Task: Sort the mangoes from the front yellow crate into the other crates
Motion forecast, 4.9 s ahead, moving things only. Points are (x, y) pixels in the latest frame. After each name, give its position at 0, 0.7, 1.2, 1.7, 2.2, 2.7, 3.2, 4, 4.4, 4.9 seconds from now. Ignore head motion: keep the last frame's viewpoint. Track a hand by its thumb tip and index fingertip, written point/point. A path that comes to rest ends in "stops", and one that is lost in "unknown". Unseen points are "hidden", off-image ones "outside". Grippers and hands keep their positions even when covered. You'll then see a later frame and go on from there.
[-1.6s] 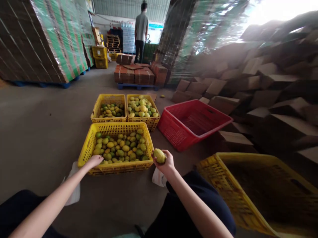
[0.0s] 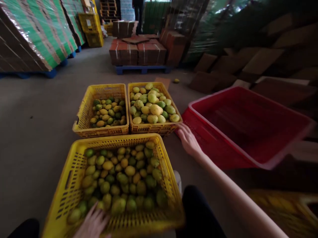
yellow plastic crate of mangoes: (117, 188) (117, 188) (113, 186) (112, 199) (111, 200) (115, 199) stops
large yellow-green mango: hidden hidden hidden hidden hidden hidden (130, 207) outside outside outside
left hand: (105, 232)/(112, 218) outside/(104, 213) outside/(93, 223) outside outside outside outside outside (94, 211)/(97, 209) (111, 185)/(114, 179)
right hand: (178, 130)/(174, 125) outside/(125, 229) (124, 234)/(130, 220) outside (148, 225)/(147, 214) (129, 204)/(132, 195) (128, 216)/(130, 197) outside outside outside/(169, 237)

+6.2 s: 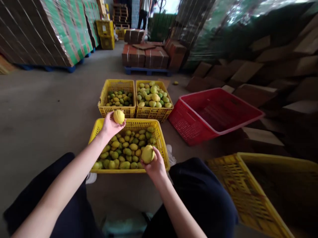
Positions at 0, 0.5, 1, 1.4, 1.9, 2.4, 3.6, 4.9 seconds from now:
large yellow-green mango: (148, 154) (145, 140) (139, 141) (140, 146) (137, 142) (139, 140) (136, 140) (141, 140)
yellow mango: (119, 117) (118, 134) (125, 140) (127, 143) (126, 139) (128, 136) (123, 135) (122, 136)
left hand: (114, 113)/(121, 113) (115, 124)/(120, 125) (123, 130)/(129, 134) (123, 132)/(131, 138) (120, 126)/(129, 132) (126, 127)/(128, 136) (120, 126)/(123, 130) (118, 126)/(123, 126)
right hand: (153, 147)/(150, 149) (148, 127)/(143, 132) (143, 131)/(140, 135) (142, 135)/(137, 141) (143, 131)/(136, 137) (140, 131)/(137, 138) (135, 130)/(136, 133) (141, 128)/(139, 133)

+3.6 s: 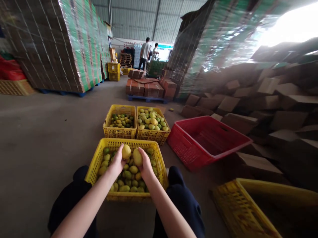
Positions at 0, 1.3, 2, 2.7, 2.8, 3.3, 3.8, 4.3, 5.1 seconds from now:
large yellow-green mango: (138, 157) (142, 157) (140, 158) (138, 160) (138, 159) (137, 152) (136, 155) (138, 152) (140, 136)
yellow mango: (126, 152) (125, 153) (127, 156) (126, 158) (127, 157) (125, 150) (124, 150) (126, 146) (125, 135)
left hand: (123, 144)/(126, 147) (122, 143)/(127, 143) (124, 142)/(127, 148) (122, 140)/(128, 150) (122, 140)/(128, 149) (122, 146)/(125, 145) (119, 146)/(126, 147) (125, 143)/(126, 142) (131, 141)/(124, 130)

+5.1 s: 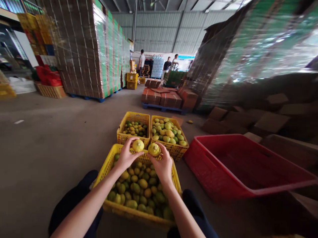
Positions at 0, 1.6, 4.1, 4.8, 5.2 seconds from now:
large yellow-green mango: (154, 149) (165, 164) hidden hidden hidden
yellow mango: (138, 145) (140, 219) hidden hidden hidden
bumpy yellow mango: hidden hidden hidden (141, 167) (159, 171)
left hand: (143, 153)/(137, 140) (149, 207)/(146, 205) (126, 175)/(127, 169) (123, 175)/(121, 172) (116, 192)/(115, 191)
right hand: (148, 154)/(155, 144) (167, 156)/(162, 158) (148, 168)/(148, 168) (142, 166)/(140, 168) (162, 158)/(151, 162)

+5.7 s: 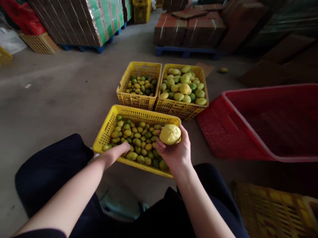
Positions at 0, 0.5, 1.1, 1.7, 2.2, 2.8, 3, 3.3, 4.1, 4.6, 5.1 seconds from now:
bumpy yellow mango: (170, 134) (175, 132) (151, 126) (128, 118) (136, 124) (136, 119) (134, 121) (136, 115) (146, 120) (150, 122) (150, 124)
oval yellow mango: hidden (128, 142) (129, 123) (114, 113) (112, 121) (123, 118) (122, 115) (124, 115) (123, 112) (124, 113) (125, 114)
right hand: (179, 123)/(167, 128) (185, 123)/(172, 127) (153, 118)/(150, 121) (130, 122)/(131, 114) (126, 133)/(141, 114) (127, 128)/(141, 113) (127, 124)/(135, 116) (135, 116)/(141, 112) (150, 110)/(148, 113) (155, 114)/(149, 114) (157, 116)/(149, 116)

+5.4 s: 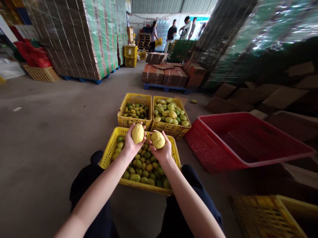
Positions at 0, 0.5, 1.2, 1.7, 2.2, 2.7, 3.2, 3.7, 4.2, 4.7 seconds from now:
bumpy yellow mango: (158, 139) (159, 140) (156, 142) (153, 138) (154, 138) (158, 144) (151, 136) (143, 134) (129, 131) (133, 135)
oval yellow mango: (138, 134) (139, 137) (141, 139) (139, 136) (139, 137) (139, 139) (143, 141) (138, 146) (152, 136) (147, 139)
left hand: (135, 125)/(141, 123) (136, 128)/(138, 124) (137, 132)/(139, 127) (132, 132)/(136, 128) (133, 132)/(138, 128) (137, 129)/(140, 127) (139, 132)/(142, 129) (136, 127)/(142, 126) (124, 120)/(128, 124) (128, 122)/(133, 126)
right hand: (161, 131)/(156, 131) (166, 131)/(160, 130) (161, 132)/(157, 133) (160, 133)/(154, 131) (161, 133)/(154, 131) (165, 129)/(158, 136) (147, 137)/(149, 130) (132, 152)/(137, 138) (143, 141)/(152, 129) (140, 145)/(147, 129)

